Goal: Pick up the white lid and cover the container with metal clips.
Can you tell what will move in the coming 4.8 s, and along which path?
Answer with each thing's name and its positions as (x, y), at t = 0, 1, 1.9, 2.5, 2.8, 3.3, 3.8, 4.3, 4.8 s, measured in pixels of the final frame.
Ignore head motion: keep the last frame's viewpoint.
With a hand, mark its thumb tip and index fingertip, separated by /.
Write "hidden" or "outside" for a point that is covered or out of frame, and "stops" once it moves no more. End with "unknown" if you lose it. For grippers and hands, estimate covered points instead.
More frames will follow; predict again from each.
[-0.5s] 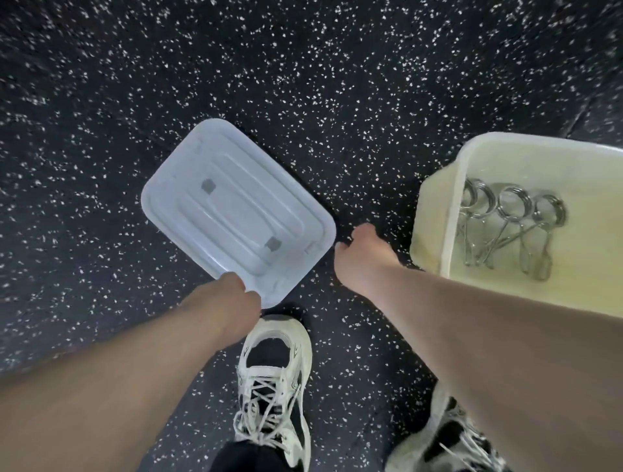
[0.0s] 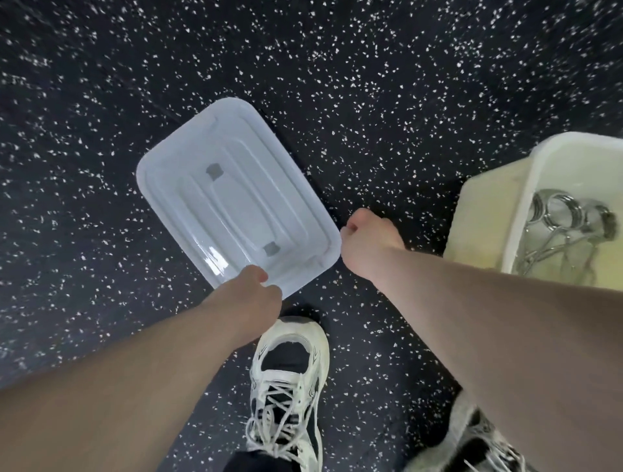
white plastic lid: (238, 200) (298, 110) outside outside outside outside (613, 253) (603, 251) outside
pale yellow plastic container with metal clips: (555, 219) (555, 219) (555, 219) (555, 219) (555, 219) (555, 219) (528, 248) (531, 251) outside
left hand: (265, 286)/(260, 272) (312, 191)/(296, 213) outside outside outside/(592, 209) (553, 240)/(497, 224) (512, 221)/(466, 214) (496, 225)/(455, 217) outside/(612, 124)
right hand: (349, 233)/(348, 230) (427, 181)/(396, 163) outside outside outside outside outside outside outside

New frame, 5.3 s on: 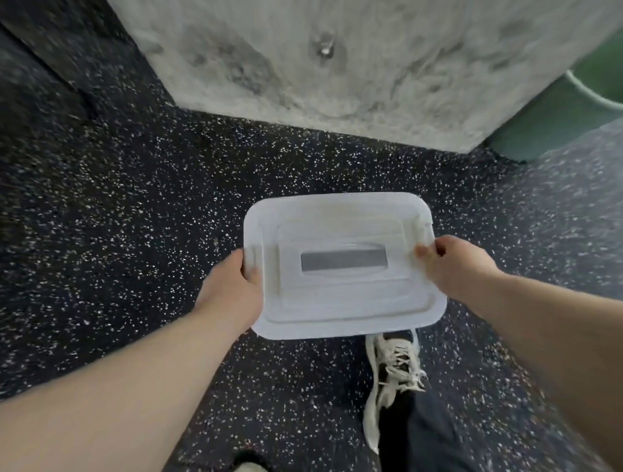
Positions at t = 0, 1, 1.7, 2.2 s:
white plastic lid: (344, 264) (415, 158) (413, 151) (414, 149)
pale yellow plastic container with metal clips: (344, 267) (416, 159) (413, 152) (414, 151)
left hand: (254, 258)/(259, 261) (353, 147)/(354, 139) (352, 139)/(353, 131) (357, 149)/(335, 130)
right hand: (420, 241)/(429, 260) (475, 151)/(478, 170) (473, 147)/(476, 164) (479, 156)/(491, 159)

